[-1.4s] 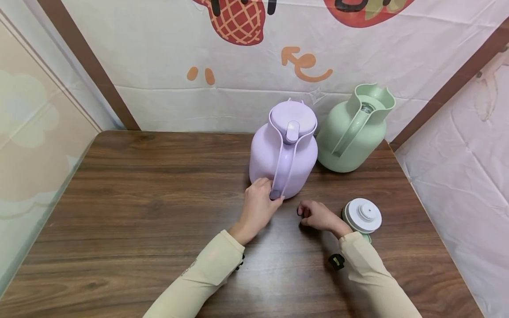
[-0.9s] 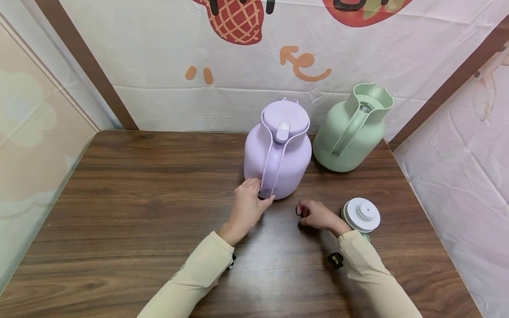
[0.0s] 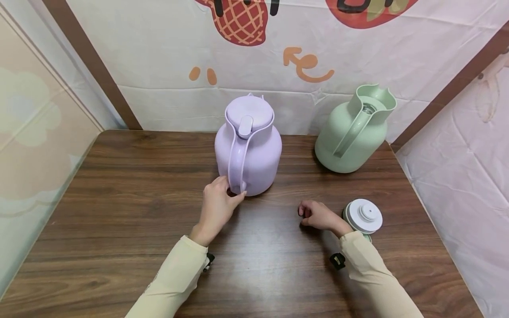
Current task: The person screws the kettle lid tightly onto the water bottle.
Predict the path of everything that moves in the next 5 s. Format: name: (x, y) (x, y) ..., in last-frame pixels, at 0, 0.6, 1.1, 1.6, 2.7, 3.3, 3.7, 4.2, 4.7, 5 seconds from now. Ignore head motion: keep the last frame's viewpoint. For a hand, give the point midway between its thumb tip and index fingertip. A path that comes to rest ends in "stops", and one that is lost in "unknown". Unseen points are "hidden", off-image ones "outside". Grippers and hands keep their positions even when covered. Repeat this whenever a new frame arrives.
purple thermos jug: (248, 146) (228, 143) (211, 141) (193, 139) (164, 134) (156, 131) (151, 130) (148, 128) stops
left hand: (231, 189) (210, 185) (194, 183) (174, 178) (147, 172) (137, 172) (133, 170) (129, 165) stops

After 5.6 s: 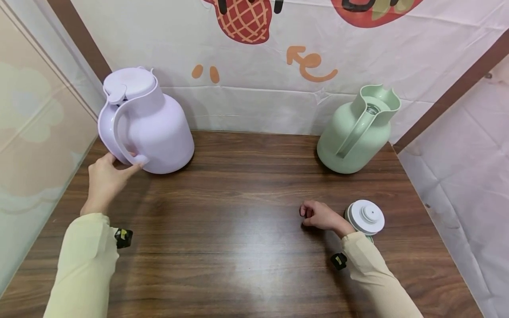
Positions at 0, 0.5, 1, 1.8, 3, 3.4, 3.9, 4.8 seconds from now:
left hand: (126, 160) (126, 170) (163, 203) (201, 221) (208, 223) stops
right hand: (293, 219) (293, 219) (293, 219) (293, 219) (303, 208) (314, 197) (328, 179) (334, 158)

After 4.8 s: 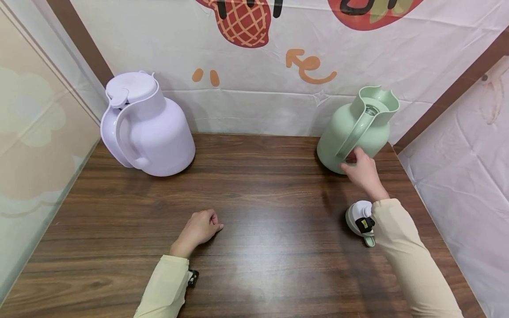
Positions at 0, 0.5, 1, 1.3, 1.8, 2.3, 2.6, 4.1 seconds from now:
green thermos jug: (355, 133) (355, 132) (356, 132) (356, 132) (354, 132) (352, 131) (350, 131) (323, 136)
right hand: (334, 159) (333, 155) (333, 155) (334, 155) (337, 157) (338, 158) (337, 159) (312, 168)

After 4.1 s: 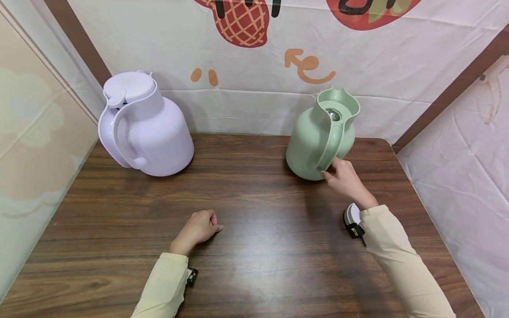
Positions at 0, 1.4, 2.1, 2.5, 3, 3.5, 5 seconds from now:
green thermos jug: (322, 136) (287, 140) (276, 139) stops
right hand: (311, 168) (278, 178) (267, 177) (266, 177) (265, 176) (264, 176) (304, 186)

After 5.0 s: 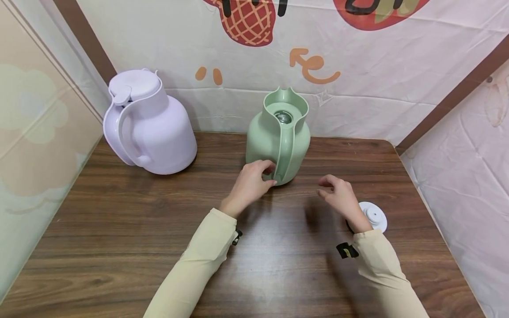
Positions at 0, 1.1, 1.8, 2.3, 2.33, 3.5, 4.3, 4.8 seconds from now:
green and white jug lid: (369, 219) (366, 219) (365, 220) (367, 217) (367, 216) (365, 168) (363, 141) (355, 119)
right hand: (308, 187) (346, 209) (349, 212) (352, 209) (352, 208) (355, 163) (359, 137) (351, 115)

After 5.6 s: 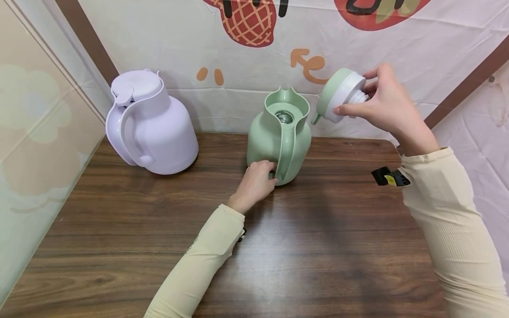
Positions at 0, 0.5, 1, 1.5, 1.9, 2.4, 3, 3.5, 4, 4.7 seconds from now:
green and white jug lid: (340, 95) (329, 83) (314, 79) (293, 82) (287, 88) (285, 93) (287, 95) (289, 97) (289, 100) (289, 103)
right hand: (338, 93) (327, 85) (313, 81) (292, 84) (286, 89) (284, 94) (287, 97) (282, 106) (283, 110) (285, 113)

